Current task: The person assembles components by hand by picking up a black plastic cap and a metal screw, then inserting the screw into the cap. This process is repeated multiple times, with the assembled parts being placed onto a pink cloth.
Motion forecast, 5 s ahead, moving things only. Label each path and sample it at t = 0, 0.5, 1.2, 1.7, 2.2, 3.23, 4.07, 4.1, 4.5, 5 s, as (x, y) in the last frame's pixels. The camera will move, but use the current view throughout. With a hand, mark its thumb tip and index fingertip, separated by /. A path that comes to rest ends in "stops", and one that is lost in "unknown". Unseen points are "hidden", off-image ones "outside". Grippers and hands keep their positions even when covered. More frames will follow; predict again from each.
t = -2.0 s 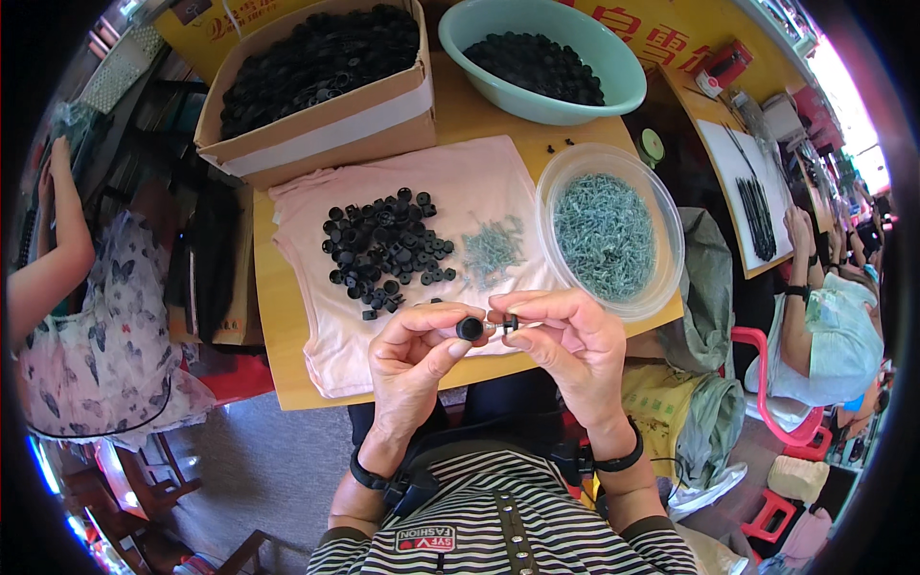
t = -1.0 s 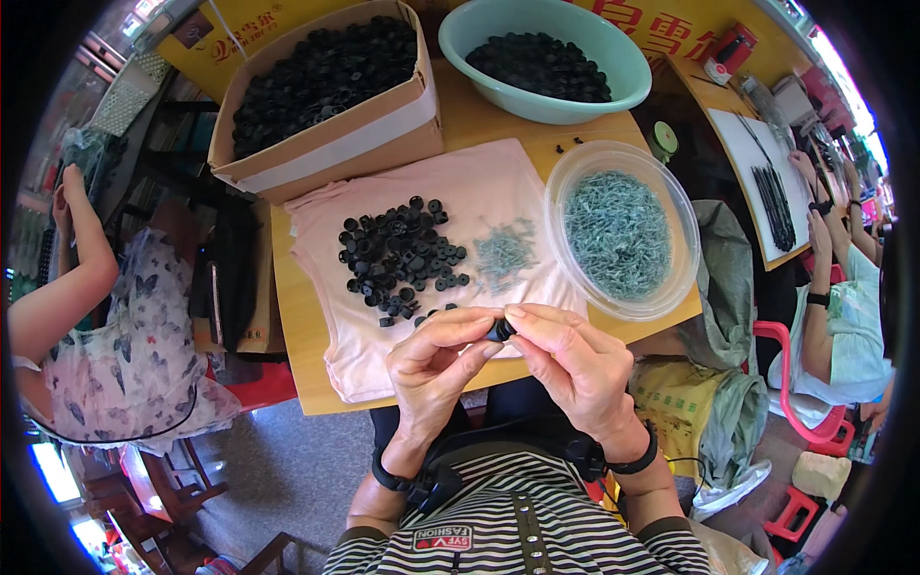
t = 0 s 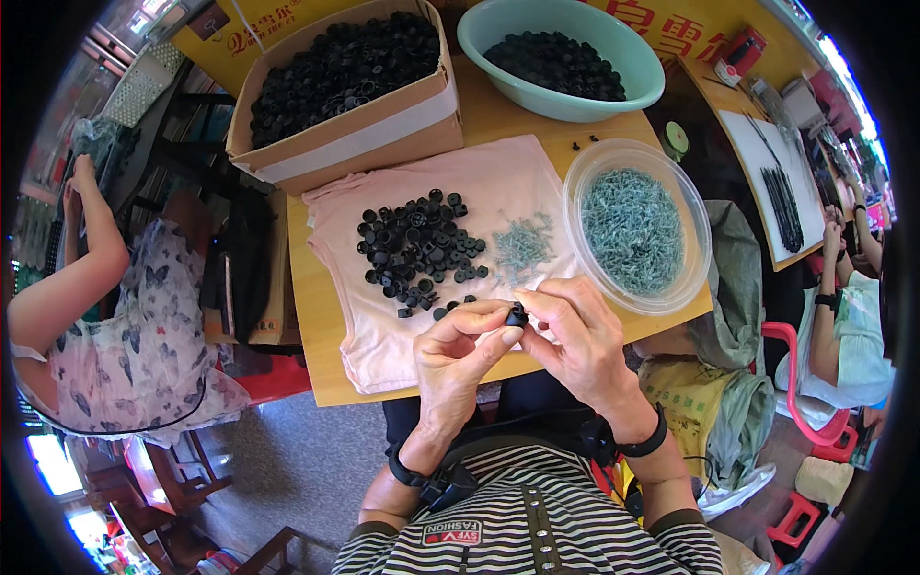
black plastic cap: (515, 318) (519, 318) (517, 319) (578, 77) hidden hidden hidden hidden hidden hidden
small black plug with screw: (519, 312) (524, 315) (520, 316) (581, 76) hidden hidden hidden hidden hidden hidden
small black plastic plug: (469, 299) (469, 299) (469, 299) (469, 299) (470, 298) hidden (482, 327) stops
left hand: (510, 338)/(500, 320) (513, 337)/(504, 321) (510, 333)/(503, 318) (406, 308)/(419, 297) (436, 317)/(437, 302) (486, 293)/(484, 287) (478, 301)/(472, 290) (477, 300)/(472, 290) (465, 293)/(468, 268) (492, 301)/(492, 289)
right hand: (524, 331)/(525, 295) (524, 333)/(527, 303) (525, 332)/(525, 306) (578, 91)/(591, 79) (484, 312)/(481, 298) (495, 336)/(501, 319) (504, 302)/(505, 293) (503, 302)/(504, 294) (512, 300)/(513, 292) (516, 311)/(518, 303)

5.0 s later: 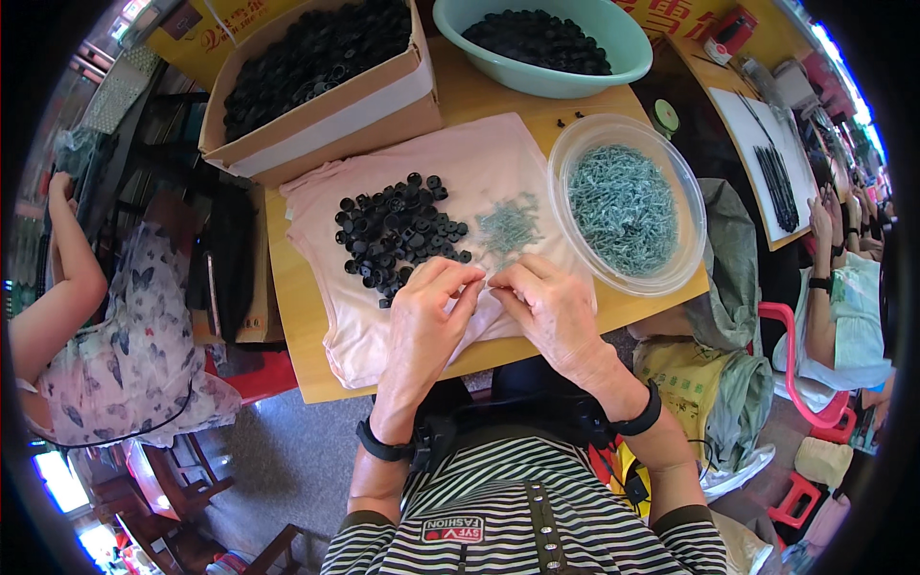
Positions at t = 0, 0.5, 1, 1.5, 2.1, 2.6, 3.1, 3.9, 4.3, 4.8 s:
small black plastic plug: (468, 311) (470, 310) (496, 301) (506, 308) (496, 323) (493, 316) (503, 305) (527, 337) (536, 316) (545, 321)
metal screw: hidden hidden (476, 322) (497, 314) (490, 323) (490, 323) (495, 314) (515, 340) (530, 316) (531, 326)
left hand: (477, 285)/(477, 273) (438, 308)/(435, 301) (466, 336)/(462, 324) (482, 330)/(478, 320) (486, 338)/(482, 328) (457, 327)/(454, 313) (419, 284)/(400, 276) (498, 348)/(471, 306) (504, 348)/(489, 308) (501, 341)/(491, 309)
right hand: (503, 295)/(504, 287) (488, 314)/(486, 297) (515, 301)/(496, 289) (526, 304)/(504, 295) (512, 326)/(499, 310) (508, 320)/(496, 305) (514, 319)/(506, 299) (536, 341)/(525, 315) (557, 314)/(537, 297) (559, 327)/(550, 299)

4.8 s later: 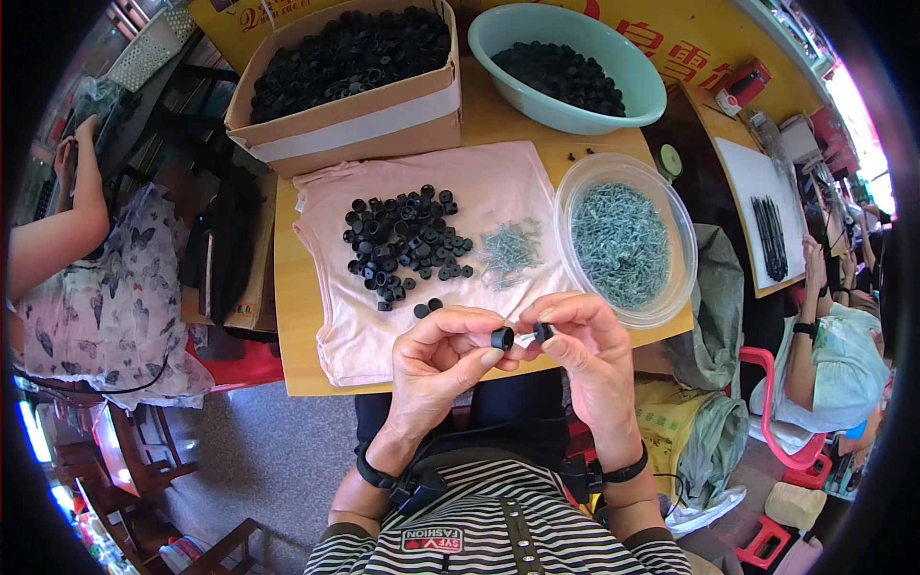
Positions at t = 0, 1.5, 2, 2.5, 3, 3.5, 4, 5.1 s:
small black plastic plug: (542, 332) (518, 322) (516, 311) (599, 74) hidden hidden hidden hidden
black plastic cap: (502, 338) (513, 329) (512, 314) (598, 75) hidden hidden hidden hidden
small black plastic plug: (466, 270) (466, 270) (466, 270) (466, 270) (466, 270) (505, 298) hidden (532, 330)
left hand: (495, 351)/(489, 320) (505, 349)/(501, 324) (509, 331)/(500, 312) (615, 528)/(657, 499) outside (442, 320)/(450, 305) (475, 278)/(472, 275) (491, 338)/(492, 321)
right hand: (553, 342)/(547, 314) (521, 343)/(526, 303) (520, 321)/(524, 295) (591, 90)/(609, 75) (479, 288)/(480, 271) (508, 315)/(504, 297) (512, 346)/(503, 320) (545, 330)/(529, 315)

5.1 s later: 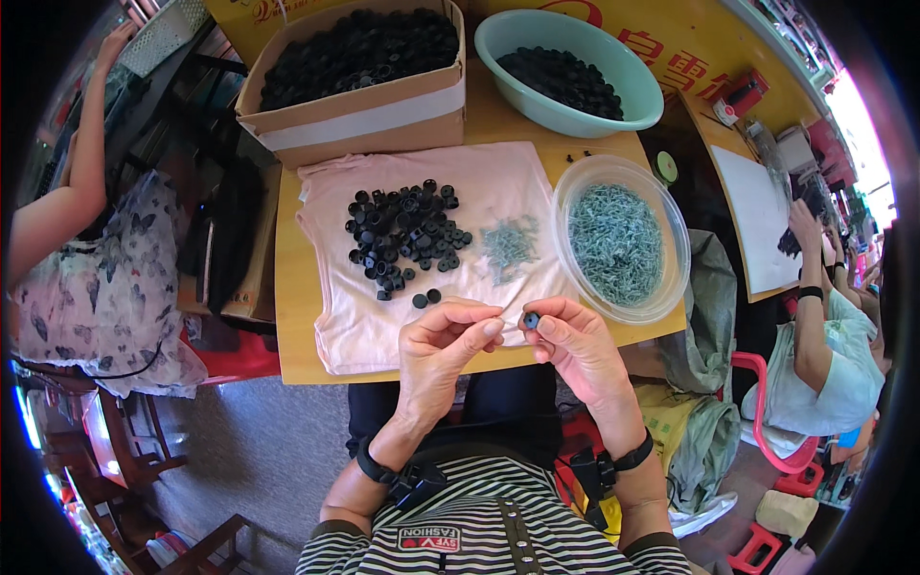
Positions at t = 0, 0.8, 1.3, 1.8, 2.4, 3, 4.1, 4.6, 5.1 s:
small black plastic plug: (530, 321) (507, 325) (535, 274) (548, 273) (548, 294) (566, 308) (578, 285) (560, 286) (523, 307)
metal screw: (510, 321) (501, 324) (521, 290) (523, 292) (524, 305) (555, 312) (576, 302) (554, 303) (507, 320)
black plastic cap: hidden hidden hidden hidden (489, 299) (500, 326) (505, 323) (503, 325) (497, 323)
left hand: (490, 327)/(492, 311) (496, 343)/(497, 329) (453, 223)/(446, 203) (455, 213)/(442, 203) (501, 315)/(487, 286) (501, 348)/(497, 307) (503, 336)/(491, 310) (495, 343)/(493, 308) (486, 337)/(487, 303)
right hand: (543, 322)/(527, 307) (523, 332)/(510, 318) (537, 299)/(531, 279) (536, 302)/(532, 281) (545, 315)/(538, 292) (580, 312)/(555, 299) (591, 300)/(564, 282) (574, 309)/(560, 287) (528, 332)/(524, 303)

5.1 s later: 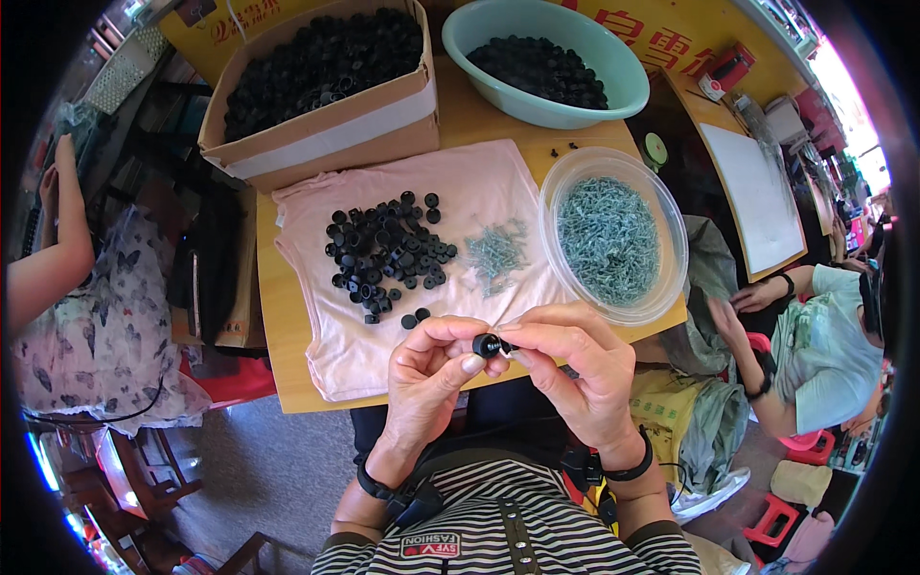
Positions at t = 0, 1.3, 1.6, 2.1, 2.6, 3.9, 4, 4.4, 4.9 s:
small black plastic plug: (506, 346) (507, 337) (505, 332) (500, 335) (496, 328) (583, 90) hidden hidden hidden
black plastic cap: (486, 345) (501, 341) (499, 337) (496, 339) (493, 334) (581, 92) hidden hidden hidden
left hand: (476, 361)/(474, 325) (495, 361)/(491, 334) (491, 357)/(488, 333) (490, 357)/(486, 334) (490, 353)/(482, 334) (392, 335)/(387, 314) (397, 338)/(392, 315) (423, 331)/(420, 307) (438, 308)/(439, 291)
right hand: (519, 354)/(511, 329) (521, 346)/(511, 325) (518, 342)/(510, 323) (513, 345)/(507, 318) (497, 346)/(498, 309) (559, 84)/(572, 73) (544, 100)/(553, 86) (448, 290)/(454, 274) (494, 325)/(487, 305)

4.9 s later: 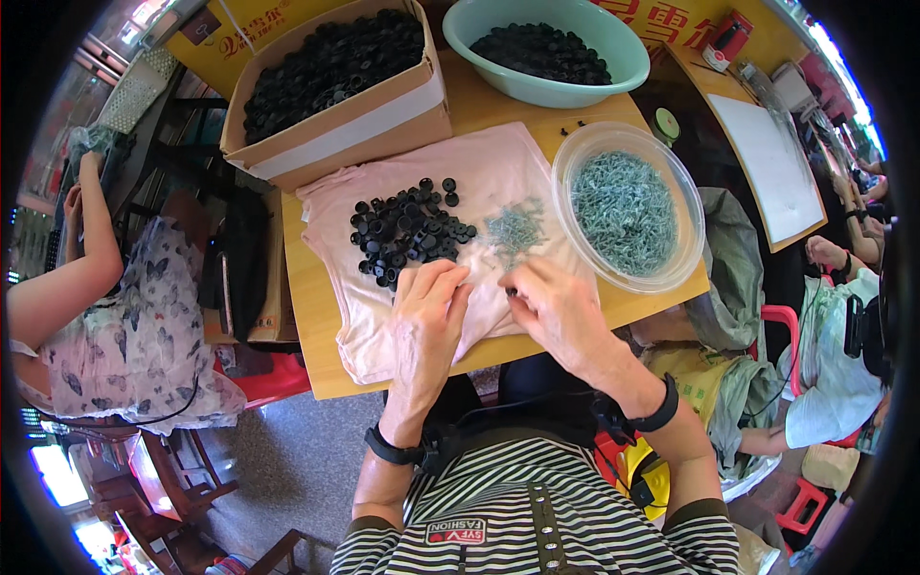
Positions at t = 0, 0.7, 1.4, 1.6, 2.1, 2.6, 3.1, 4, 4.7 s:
small black plastic plug: (512, 290) (510, 311) (515, 314) (511, 316) (513, 299) (522, 285) (545, 274) (536, 301) (536, 312)
metal screw: hidden hidden (501, 312) (503, 316) (505, 304) (510, 292) (535, 279) (532, 306) (521, 319)
black plastic cap: (451, 200) (451, 200) (451, 200) (451, 200) (451, 200) (438, 201) (490, 241) (493, 320) (504, 323)
left hand: (464, 289)/(464, 272) (479, 283)/(478, 271) (495, 325)/(488, 309) (491, 327)/(484, 317) (495, 313)/(490, 295) (450, 198)/(437, 191) (492, 257)/(485, 236) (494, 340)/(484, 308) (501, 344)/(492, 314)
right hand: (519, 302)/(511, 283) (522, 324)/(512, 306) (535, 312)/(509, 299) (530, 315)/(509, 304) (528, 305)/(513, 289) (533, 295)/(521, 276) (551, 289)/(542, 265) (555, 307)/(535, 286) (541, 320)/(537, 293)

